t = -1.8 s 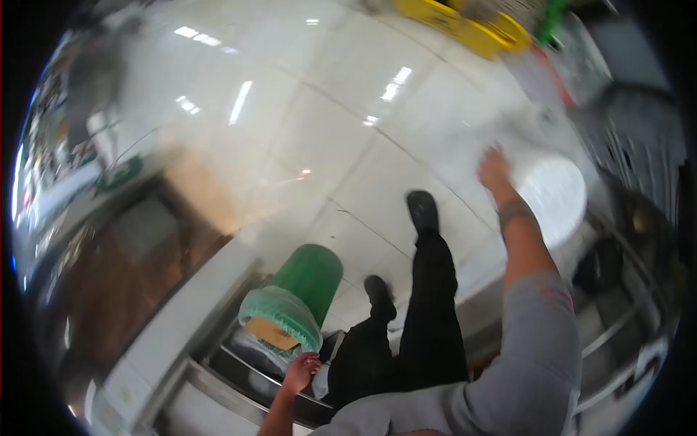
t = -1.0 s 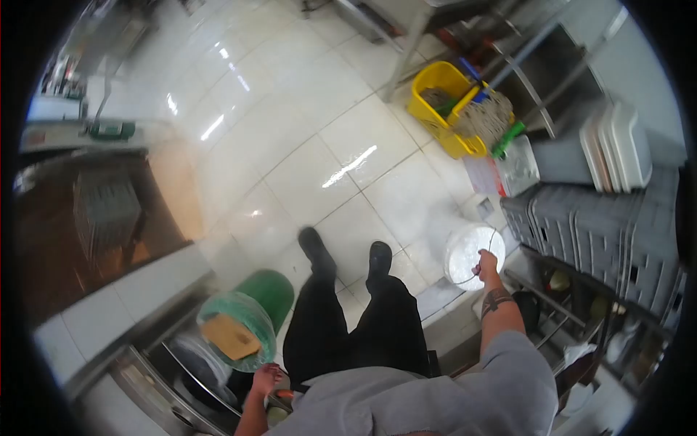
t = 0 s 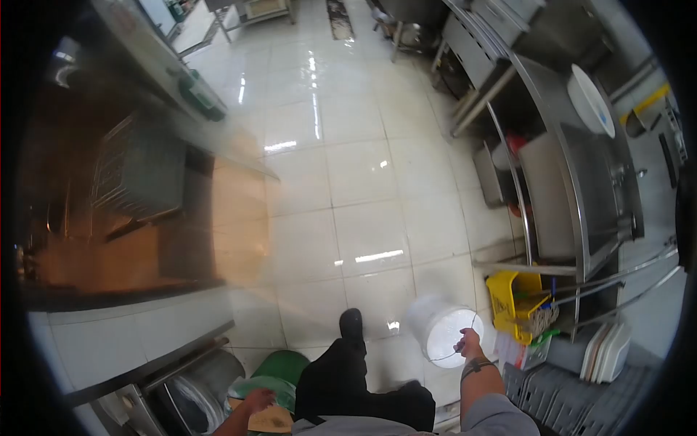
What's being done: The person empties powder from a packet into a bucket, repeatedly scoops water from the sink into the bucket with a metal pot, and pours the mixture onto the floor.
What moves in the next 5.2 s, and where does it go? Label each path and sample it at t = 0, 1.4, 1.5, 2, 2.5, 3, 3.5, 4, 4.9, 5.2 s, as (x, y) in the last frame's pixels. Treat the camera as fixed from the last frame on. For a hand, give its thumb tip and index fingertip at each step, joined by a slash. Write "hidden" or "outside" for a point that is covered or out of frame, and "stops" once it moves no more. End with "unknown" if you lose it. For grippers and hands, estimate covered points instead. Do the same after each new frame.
white plastic bucket: (446, 332) (401, 180) (398, 178) (398, 183) (409, 185) (419, 186) (417, 188) (415, 186) (363, 149) (321, 136)
left hand: (272, 398)/(275, 395) (296, 329)/(300, 333) (283, 308)/(285, 311) (242, 279)/(248, 281) (222, 256)/(227, 255) (260, 295)/(262, 292) (272, 316)/(274, 313) (284, 320)/(286, 319) (284, 317)/(288, 319) (281, 297)/(286, 298)
right hand: (462, 330)/(463, 333) (393, 191)/(394, 194) (393, 188)/(394, 191) (393, 196)/(398, 199) (402, 196)/(412, 198) (415, 193)/(422, 192) (415, 194)/(420, 193) (411, 178)/(410, 188) (367, 145)/(371, 145) (323, 143)/(332, 146)

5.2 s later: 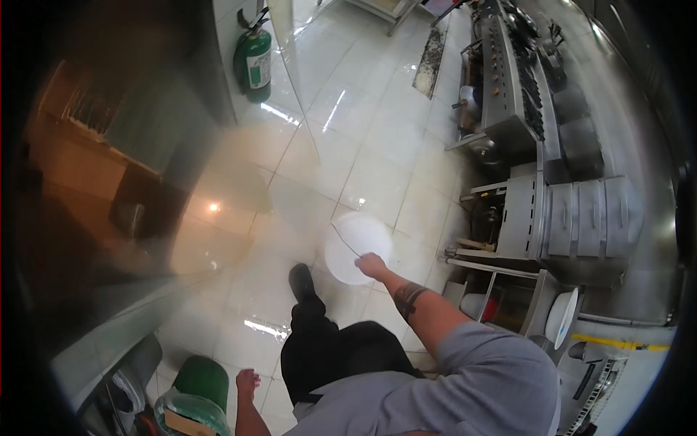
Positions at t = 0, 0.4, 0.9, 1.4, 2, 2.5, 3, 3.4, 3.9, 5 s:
white plastic bucket: (358, 249) (295, 249) (232, 300) (384, 157) (431, 126) (392, 162) (286, 334) (295, 408) (313, 426) outside
left hand: (251, 370)/(254, 369) (264, 308)/(262, 301) (231, 333)/(231, 332) (381, 161)/(375, 164) (457, 117)/(446, 118) (406, 187)/(391, 186) (305, 406)/(298, 399) outside outside outside
right hand: (358, 262)/(361, 264) (295, 270)/(304, 272) (353, 227)/(352, 234) (426, 132)/(426, 135) (450, 112)/(453, 113) (421, 169)/(420, 169) (357, 357)/(354, 353) outside outside outside

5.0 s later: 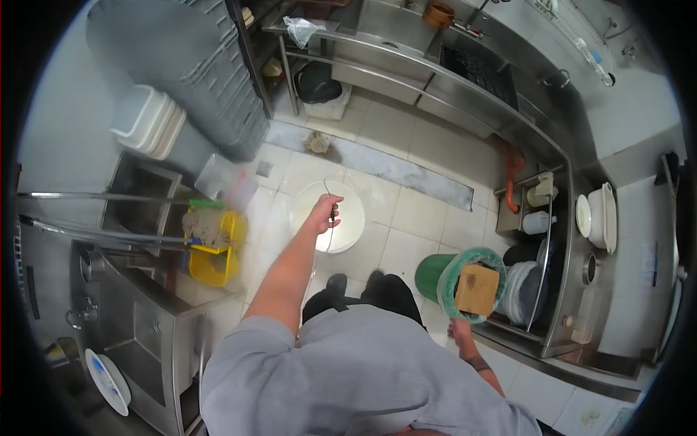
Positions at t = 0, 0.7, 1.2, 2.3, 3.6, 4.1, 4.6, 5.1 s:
white plastic bucket: (328, 216) (318, 168) (334, 158) stops
clear plastic powder packet: (302, 29) (302, 29) (302, 29) (335, 125) (334, 142) (332, 134) (305, 8) (304, 27)
left hand: (341, 200)/(334, 200) (326, 142)/(324, 147) (307, 28)/(307, 21) (324, 119)/(320, 121) (322, 142)/(321, 143) (329, 104)/(329, 104) outside (380, 41)/(373, 38)
right hand: (450, 317)/(449, 320) (391, 51)/(391, 40) (385, 48)/(388, 42) (359, 111)/(357, 111) (358, 128)/(358, 125) (412, 158)/(409, 154) (434, 98)/(430, 97) (400, 55)/(398, 59)

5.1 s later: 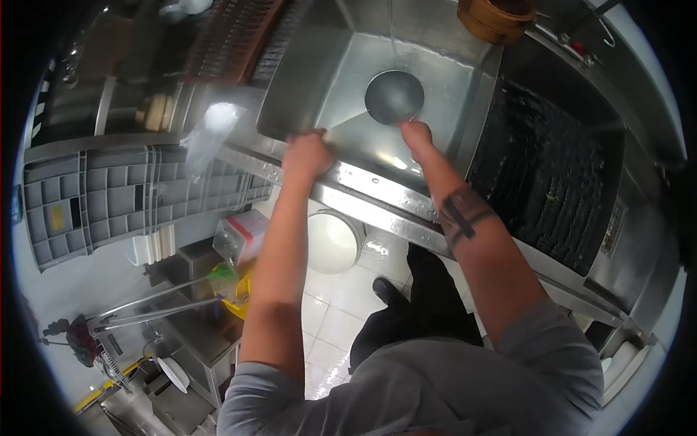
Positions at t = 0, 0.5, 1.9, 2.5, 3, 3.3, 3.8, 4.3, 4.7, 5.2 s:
metal pot with handle: (394, 97) (394, 94) (369, 34) (340, 48) (387, 98) (349, 97) (192, 212) (138, 294) (71, 324) (140, 238)
left hand: (325, 145)/(317, 133) (374, 128)/(376, 123) (335, 156)/(330, 157) (329, 159)/(324, 159) (317, 165)/(317, 162) (318, 242)/(308, 232) (398, 394)/(398, 392) (448, 377)/(448, 374) (440, 383)/(441, 380) (429, 399)/(427, 395)
right hand: (398, 125)/(398, 128) (348, 123)/(342, 125) (362, 58)/(370, 53) (384, 56)/(376, 38) (396, 116)/(401, 121) (369, 119)/(376, 126) (224, 225)/(239, 242) (162, 302)/(168, 331) (108, 335)/(114, 331) (238, 272)/(204, 227)

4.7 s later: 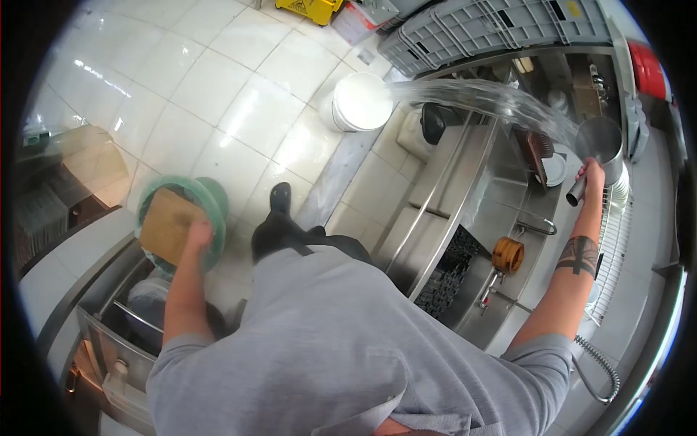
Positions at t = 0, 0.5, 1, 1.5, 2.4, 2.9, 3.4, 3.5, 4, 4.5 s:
metal pot with handle: (599, 149) (570, 160) (500, 275) (525, 260) (468, 211) (498, 175) (566, 125) (573, 122) (597, 78) (523, 180)
left hand: (209, 226)/(210, 226) (196, 218)/(198, 212) (178, 260)/(176, 258) (195, 202)/(198, 202) (294, 213)/(286, 211) (247, 211)/(245, 206) (239, 209)/(239, 201) (236, 225)/(236, 218) (234, 239)/(232, 233) (249, 241)/(245, 233)
right hand: (587, 157)/(585, 161) (556, 187)/(563, 190) (486, 268)/(482, 267) (506, 255)/(504, 257) (454, 205)/(453, 206) (488, 180)/(486, 184) (561, 138)/(562, 146) (566, 130)/(568, 137) (584, 102)/(587, 105) (508, 193)/(510, 194)

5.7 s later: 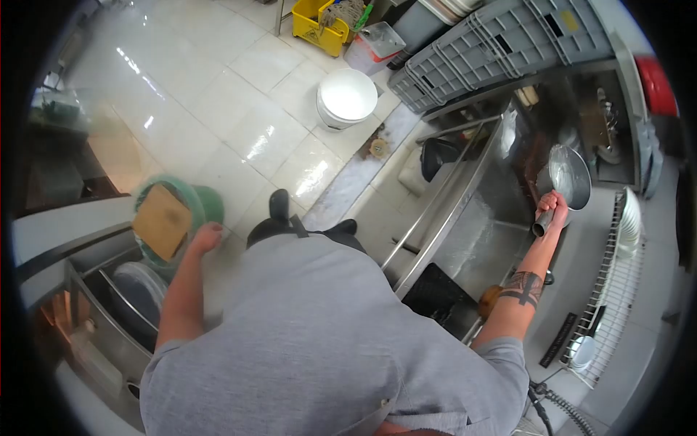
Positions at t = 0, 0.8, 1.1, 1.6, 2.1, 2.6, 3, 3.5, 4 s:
metal pot with handle: (565, 178) (604, 80) (535, 204) (455, 227) (520, 221) (601, 148) (628, 97) (561, 198) (459, 238)
left hand: (218, 235)/(220, 230) (210, 249)/(213, 244) (211, 254)/(212, 248) (209, 263)/(207, 255) (217, 235)/(220, 229) (214, 231)/(217, 225) (211, 247)/(214, 248) (214, 237)/(215, 238) (219, 257)/(218, 248)
right hand: (554, 190)/(557, 200) (577, 112)/(588, 118) (514, 213)/(519, 215) (446, 227)/(441, 228) (506, 223)/(504, 231) (589, 167)/(591, 174) (616, 121)/(614, 126) (534, 209)/(536, 212) (440, 233)/(439, 234)

